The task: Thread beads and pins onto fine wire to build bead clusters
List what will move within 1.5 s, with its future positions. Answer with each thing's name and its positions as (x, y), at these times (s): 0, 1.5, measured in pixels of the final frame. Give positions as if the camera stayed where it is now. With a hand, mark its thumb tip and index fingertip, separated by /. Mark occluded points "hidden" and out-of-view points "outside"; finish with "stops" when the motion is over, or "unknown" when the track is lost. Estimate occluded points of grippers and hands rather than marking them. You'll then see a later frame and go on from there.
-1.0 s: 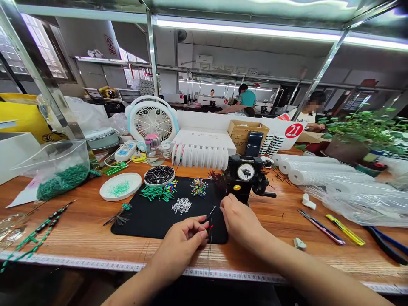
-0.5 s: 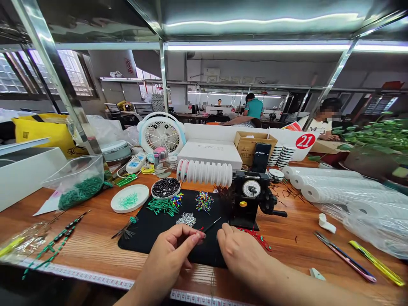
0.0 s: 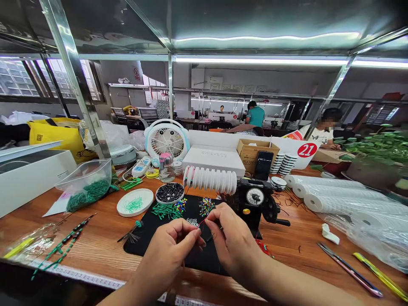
thin line with small beads: (200, 226) (196, 183)
left hand: (202, 229)/(201, 241) (199, 190)/(198, 196)
right hand: (212, 223)/(209, 229) (206, 166)/(201, 166)

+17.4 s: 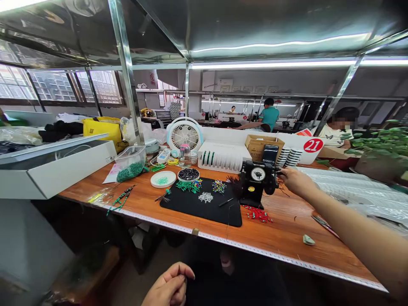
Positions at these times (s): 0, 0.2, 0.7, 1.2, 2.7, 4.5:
small black thread snips: hidden hidden hidden hidden (212, 242) (206, 256)
left hand: (187, 276)/(191, 283) (185, 269)/(190, 275) (190, 253)/(195, 254) (175, 261)/(179, 263) (95, 245)/(93, 245) (124, 283)/(123, 280)
right hand: (279, 174)/(278, 176) (278, 180)/(272, 179) (287, 182)/(283, 172) (183, 234)/(187, 225) (206, 224)/(206, 235) (197, 238)/(196, 252)

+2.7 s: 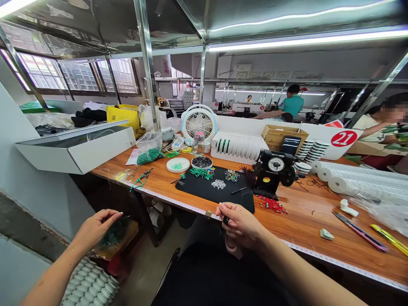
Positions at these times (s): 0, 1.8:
small black thread snips: (226, 221) (220, 232)
left hand: (122, 214)/(120, 214) (149, 244)/(148, 242)
right hand: (221, 205)/(219, 215) (212, 216)/(210, 228)

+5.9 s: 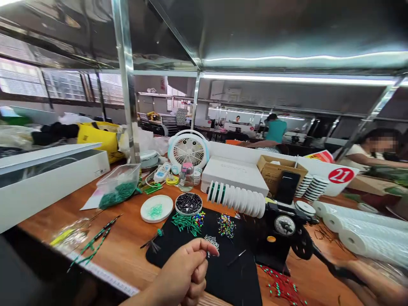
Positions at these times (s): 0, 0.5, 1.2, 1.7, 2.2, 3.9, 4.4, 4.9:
black hand-crank winder with white spools: hidden (287, 232) (281, 224) (290, 242) stops

